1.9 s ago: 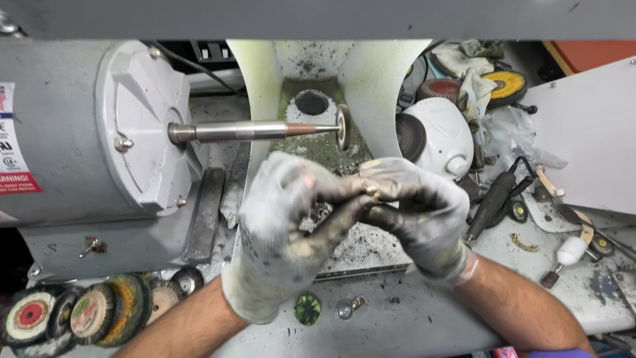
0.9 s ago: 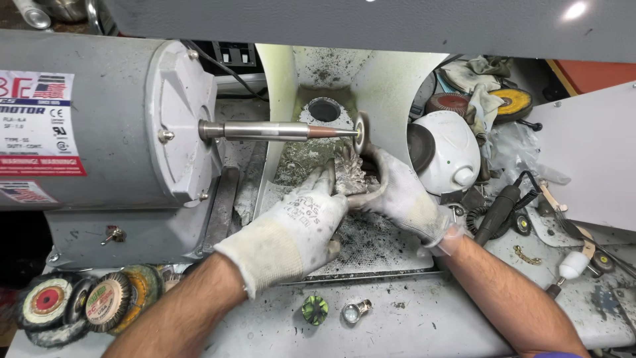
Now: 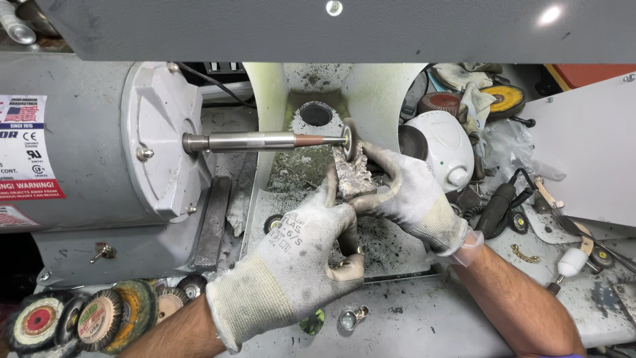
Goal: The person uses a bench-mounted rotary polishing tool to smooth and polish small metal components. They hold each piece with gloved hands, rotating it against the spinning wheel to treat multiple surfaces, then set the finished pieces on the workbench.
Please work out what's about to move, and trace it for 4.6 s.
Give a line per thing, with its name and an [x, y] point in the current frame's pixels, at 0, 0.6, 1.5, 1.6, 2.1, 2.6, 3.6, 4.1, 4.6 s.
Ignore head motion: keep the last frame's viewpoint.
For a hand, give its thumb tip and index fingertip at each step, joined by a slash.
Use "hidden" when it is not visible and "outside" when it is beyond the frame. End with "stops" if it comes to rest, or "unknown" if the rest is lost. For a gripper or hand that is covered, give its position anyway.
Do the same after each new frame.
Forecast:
gold teeth-shaped metal piece: hidden [334, 191] [333, 196] [333, 195] [336, 191] [331, 186] [334, 208] [330, 212] [331, 203]
dark polishing compound block: [354, 173] [357, 192] [356, 205] stops
left hand: [353, 260]/[376, 222] [333, 195]/[326, 192] [322, 199]/[324, 191] [323, 200]/[325, 191] [325, 198]/[325, 189] [325, 200]/[320, 190] [325, 212]/[317, 189] [329, 217]/[319, 196] [334, 213]/[321, 186]
right hand: [347, 207]/[350, 139] [344, 226]/[349, 165] [340, 199]/[339, 179] [341, 198]/[339, 179] [338, 195]/[342, 180] [332, 196]/[335, 179] [337, 215]/[338, 200] [340, 220]/[340, 207] [339, 205]/[337, 198]

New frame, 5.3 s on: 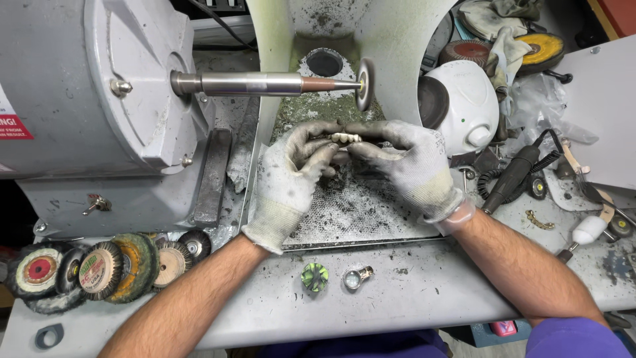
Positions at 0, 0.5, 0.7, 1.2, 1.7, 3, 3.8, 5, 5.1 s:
gold teeth-shaped metal piece: [345, 137] [355, 115] [354, 113] [349, 102] [361, 100] [365, 104] [367, 108] [359, 104] [365, 105]
left hand: [337, 146]/[335, 125] [354, 124]/[350, 107] [345, 121]/[344, 105] [327, 108]/[337, 95] [325, 104]/[345, 94] [329, 116]/[333, 100] [345, 118]/[345, 101] [338, 111]/[342, 98] [341, 111]/[346, 98]
right hand: [353, 146]/[354, 126] [355, 120]/[360, 104] [362, 121]/[365, 105] [357, 104]/[364, 97] [368, 106]/[372, 92] [368, 104]/[368, 93] [365, 109]/[369, 99] [359, 109]/[364, 92] [366, 107]/[370, 97]

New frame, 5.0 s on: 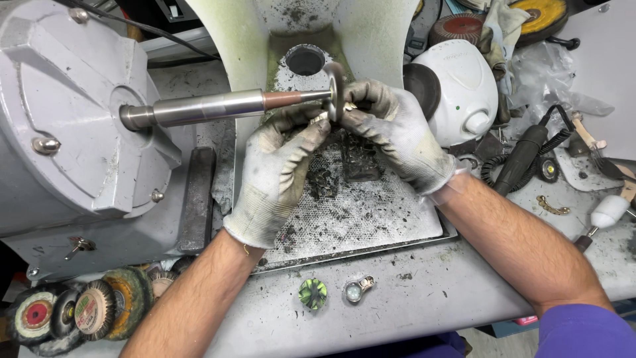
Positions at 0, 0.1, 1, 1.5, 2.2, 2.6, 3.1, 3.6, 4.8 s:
gold teeth-shaped metal piece: [334, 112] [341, 113] [321, 130] [321, 113] stops
left hand: [312, 124]/[315, 108] [316, 123]/[319, 107] [329, 141]/[320, 120] [327, 131]/[319, 111] [323, 119]/[314, 98] [322, 118]/[314, 98] [323, 111]/[314, 90] [329, 121]/[320, 96] [323, 123]/[322, 114]
right hand: [335, 118]/[338, 99] [342, 115]/[346, 102] [332, 147]/[336, 130] [340, 121]/[339, 109] [337, 126]/[339, 117] [338, 126]/[339, 115] [340, 125]/[342, 114] [347, 126]/[350, 111] [339, 121]/[335, 111]

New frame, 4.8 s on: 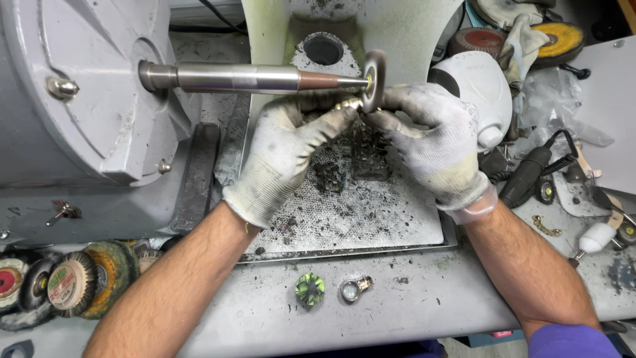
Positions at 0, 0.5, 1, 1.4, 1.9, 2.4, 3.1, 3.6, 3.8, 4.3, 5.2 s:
gold teeth-shaped metal piece: [353, 103] [359, 109] [392, 152] [399, 159] [337, 199] [363, 225] [382, 238] [351, 141] [351, 133] [359, 105] [370, 112]
dark polishing compound block: [370, 155] [370, 155] [369, 155] [369, 155] [368, 154] [364, 142] [370, 135] [359, 166] stops
left hand: [352, 114]/[351, 105] [355, 121]/[355, 104] [391, 166]/[390, 146] [397, 170]/[398, 152] [343, 207]/[332, 188] [377, 232]/[373, 212] [402, 246]/[377, 231] [353, 151]/[352, 132] [353, 146]/[349, 126] [333, 97]/[350, 99] [342, 97]/[352, 92]
right hand: [369, 113]/[367, 103] [371, 113]/[374, 110] [412, 152]/[411, 134] [409, 166]/[419, 143] [360, 193]/[371, 115] [358, 171]/[381, 94] [361, 169]/[388, 81] [360, 153]/[362, 121] [368, 138]/[368, 122] [367, 109]/[370, 97] [362, 123]/[374, 111]

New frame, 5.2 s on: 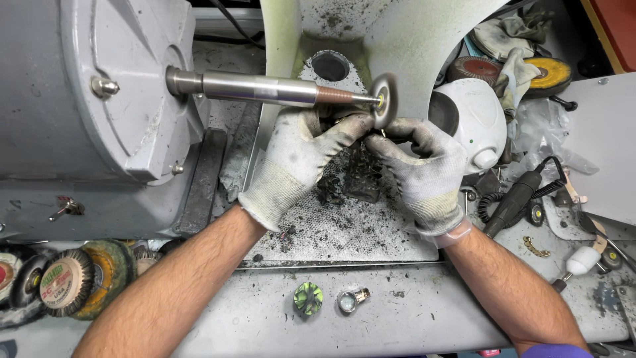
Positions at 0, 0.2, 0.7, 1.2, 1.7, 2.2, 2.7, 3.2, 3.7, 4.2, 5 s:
gold teeth-shaped metal piece: [379, 127] [378, 126] [377, 124] [373, 119] [369, 117] [367, 118] [390, 156] [410, 174] [408, 172] [390, 156] [363, 120]
left hand: [354, 111]/[363, 107] [353, 111]/[361, 106] [362, 112]/[367, 104] [362, 118]/[365, 109] [363, 119]/[365, 109] [362, 121]/[363, 106] [383, 160]/[389, 148] [400, 177]/[401, 167] [397, 175]/[399, 158] [377, 159]/[383, 144] [359, 121]/[367, 102]
right hand: [369, 137]/[381, 126] [371, 134]/[382, 122] [372, 133]/[384, 121] [371, 133]/[382, 120] [373, 128]/[381, 119] [374, 126]/[384, 116] [405, 157]/[420, 138] [417, 174]/[439, 161] [415, 172]/[438, 162] [396, 157]/[412, 145] [378, 126]/[392, 122]

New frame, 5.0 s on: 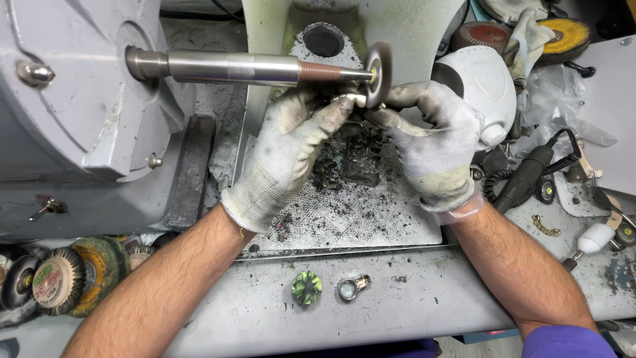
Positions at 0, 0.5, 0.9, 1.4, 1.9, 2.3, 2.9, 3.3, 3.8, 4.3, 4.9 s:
gold teeth-shaped metal piece: [356, 99] [360, 98] [362, 97] [362, 97] [365, 95] [365, 96] [358, 96] [373, 125] [368, 131] [364, 122] [342, 110]
left hand: [350, 102]/[359, 79] [347, 100]/[355, 77] [346, 99]/[359, 82] [348, 99]/[357, 80] [348, 95]/[357, 81] [347, 96]/[359, 80] [344, 98]/[351, 81] [352, 129]/[362, 114] [348, 130]/[362, 123] [354, 126]/[355, 112] [332, 116]/[328, 100]
right hand: [374, 106]/[389, 100] [369, 112]/[386, 109] [372, 108]/[389, 105] [371, 110]/[388, 107] [367, 113]/[384, 112] [369, 110]/[387, 112] [367, 111]/[384, 104] [383, 119]/[399, 109] [369, 131]/[388, 123] [366, 129]/[382, 111] [356, 111]/[359, 105]

